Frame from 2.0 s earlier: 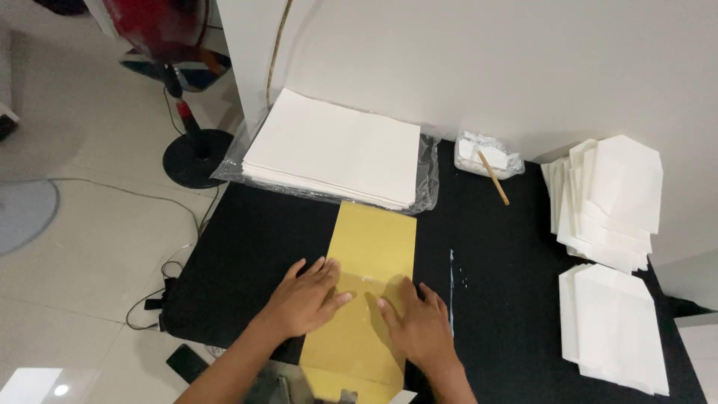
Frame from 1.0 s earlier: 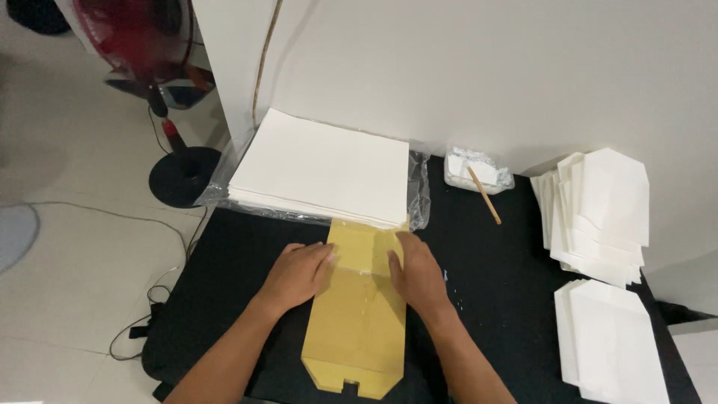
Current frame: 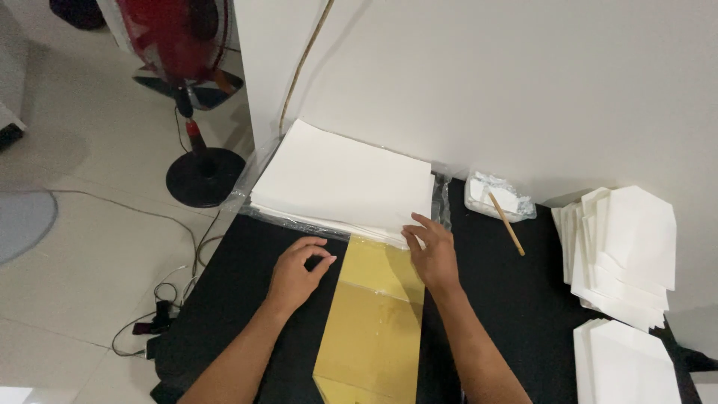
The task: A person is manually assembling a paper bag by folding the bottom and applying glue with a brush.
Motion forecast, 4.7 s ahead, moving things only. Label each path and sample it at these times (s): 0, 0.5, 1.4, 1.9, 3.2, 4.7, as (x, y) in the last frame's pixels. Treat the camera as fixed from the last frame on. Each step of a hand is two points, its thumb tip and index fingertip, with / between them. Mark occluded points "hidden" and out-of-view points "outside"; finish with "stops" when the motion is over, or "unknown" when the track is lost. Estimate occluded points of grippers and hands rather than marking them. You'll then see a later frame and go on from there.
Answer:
yellow cardboard bag template: (372, 325) (372, 325) (390, 322) (385, 313) (357, 326) (374, 340)
white paper sheet: (343, 180) (357, 239) (247, 338) (239, 360) (331, 346) (343, 344)
left hand: (331, 258)/(330, 256) (321, 258)/(338, 255) (268, 384)/(255, 332) (244, 400)/(247, 349) (286, 356)/(292, 324) (287, 353)/(246, 315)
right hand: (406, 233)/(405, 228) (400, 306)/(397, 295) outside/(384, 392) (426, 368)/(420, 352) (369, 389)/(361, 382) (358, 394)/(381, 347)

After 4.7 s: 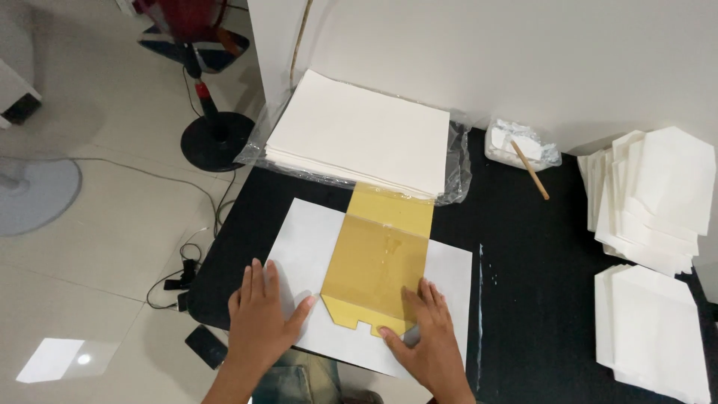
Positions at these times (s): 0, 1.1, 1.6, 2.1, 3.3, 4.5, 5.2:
white paper sheet: (363, 287) (384, 299) (389, 294) (380, 295) stops
left hand: (310, 296)/(269, 262) (344, 254)/(324, 242) (340, 247)/(322, 222) (378, 272)/(362, 233) (390, 307)/(377, 246) (391, 293)/(381, 245) (391, 320)/(380, 259)
right hand: (380, 331)/(400, 289) (381, 327)/(411, 285) (381, 326)/(410, 285) (380, 327)/(409, 286) (420, 278)/(444, 252) (420, 271)/(403, 281) (394, 272)/(394, 281)

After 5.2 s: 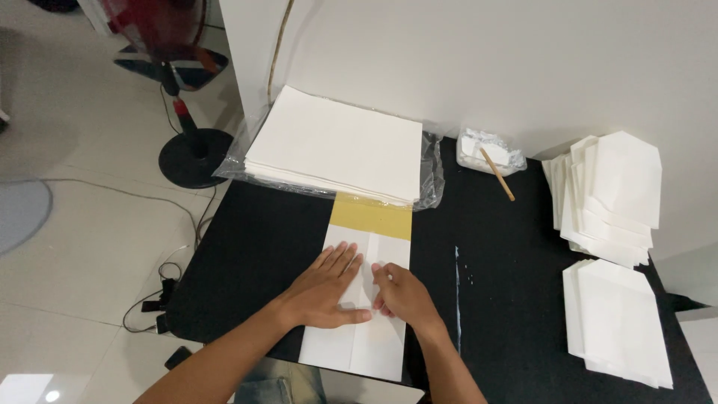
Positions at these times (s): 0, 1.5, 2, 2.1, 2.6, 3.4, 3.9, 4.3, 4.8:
left hand: (373, 319)/(361, 262) (363, 329)/(371, 267) (365, 328)/(372, 268) (365, 327)/(372, 268) (369, 325)/(374, 270) (368, 332)/(375, 276) (360, 364)/(374, 324) outside/(359, 362) (364, 322)/(370, 281)
right hand: (375, 273)/(375, 283) (379, 357)/(391, 306) (396, 398)/(394, 369) (399, 397)/(394, 375) (400, 253)/(396, 234) (385, 242)/(390, 220) (383, 242)/(390, 219) (382, 242)/(391, 220) (392, 287)/(400, 263)

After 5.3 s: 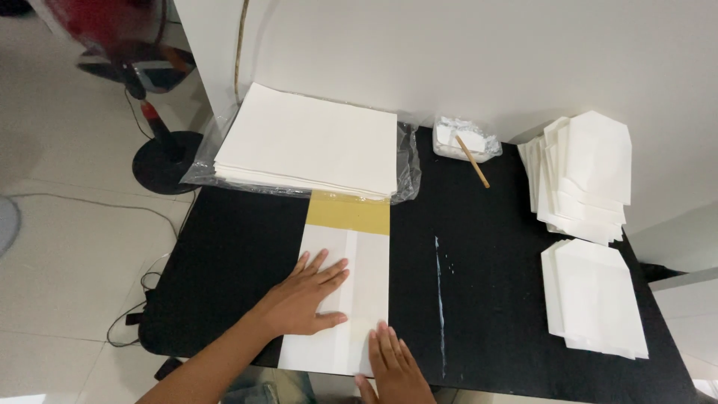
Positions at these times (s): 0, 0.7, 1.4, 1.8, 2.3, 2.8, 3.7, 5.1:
white paper sheet: (339, 299) (340, 300) (360, 303) (360, 302) (360, 301) (363, 291) stops
wooden glue brush: (472, 162) (472, 162) (472, 162) (472, 162) (472, 162) (472, 162) (531, 156) (501, 293)
left hand: (345, 320)/(348, 271) (337, 284)/(329, 245) (377, 305)/(383, 264) (410, 307)/(425, 274) (416, 312)/(421, 288) (415, 300)/(423, 270) (418, 291)/(422, 261) (415, 289)/(417, 251)
right hand: (355, 376)/(369, 335) (353, 362)/(363, 326) (414, 343)/(423, 318) (409, 334)/(420, 302) (407, 322)/(421, 300) (468, 189)/(495, 160) (557, 155)/(544, 158) (482, 285)/(478, 278)

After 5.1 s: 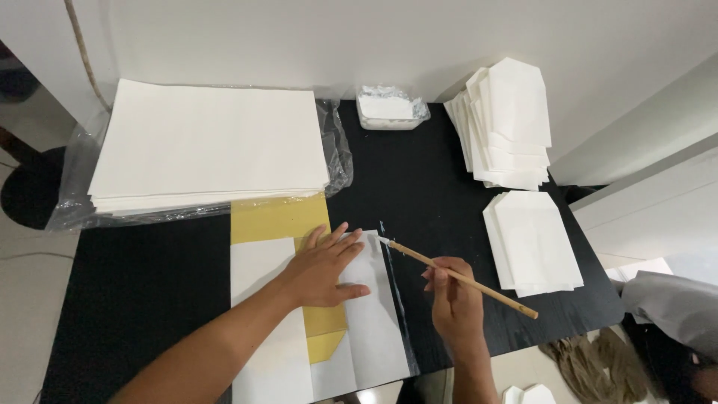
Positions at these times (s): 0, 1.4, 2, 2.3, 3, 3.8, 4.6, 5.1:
wooden glue brush: (458, 276) (475, 251) (437, 190) (434, 190) (452, 247) (440, 212) (465, 250) (454, 247)
left hand: (371, 289)/(366, 244) (372, 291)/(373, 253) (375, 301)/(371, 262) (376, 301)/(371, 262) (375, 303)/(372, 262) stops
right hand: (438, 273)/(433, 264) (453, 248)/(446, 245) (423, 197)/(419, 204) (418, 198)/(416, 200) (428, 245)/(423, 247) (424, 216)/(421, 220) (442, 249)/(437, 249) (431, 246)/(426, 253)

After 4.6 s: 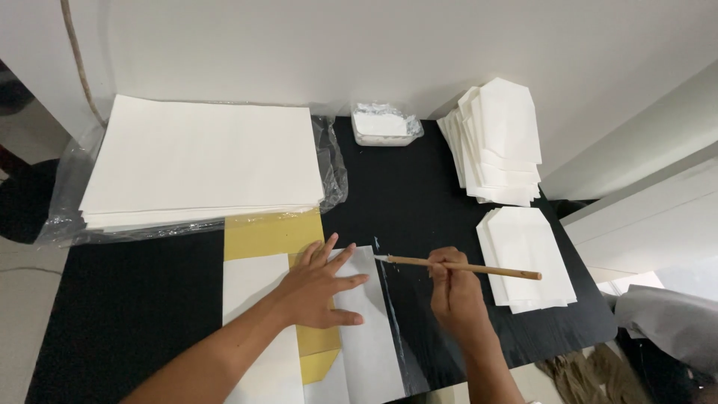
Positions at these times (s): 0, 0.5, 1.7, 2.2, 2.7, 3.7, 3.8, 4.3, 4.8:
wooden glue brush: (458, 266) (447, 263) (430, 225) (438, 234) (442, 268) (439, 270) (438, 272) (506, 158) (456, 109)
left hand: (365, 320)/(371, 280) (365, 321)/(371, 279) (366, 319)/(370, 279) (365, 319)/(370, 279) (367, 313)/(359, 258) (367, 314)/(359, 258) (368, 315)/(360, 259) (369, 314)/(360, 257) (357, 304)/(359, 261)
right hand: (435, 265)/(430, 265) (424, 262)/(419, 269) (418, 230)/(417, 238) (420, 237)/(420, 240) (422, 269)/(418, 270) (425, 277)/(426, 287) (425, 280)/(423, 291) (486, 156)/(480, 155) (447, 107)/(443, 105)

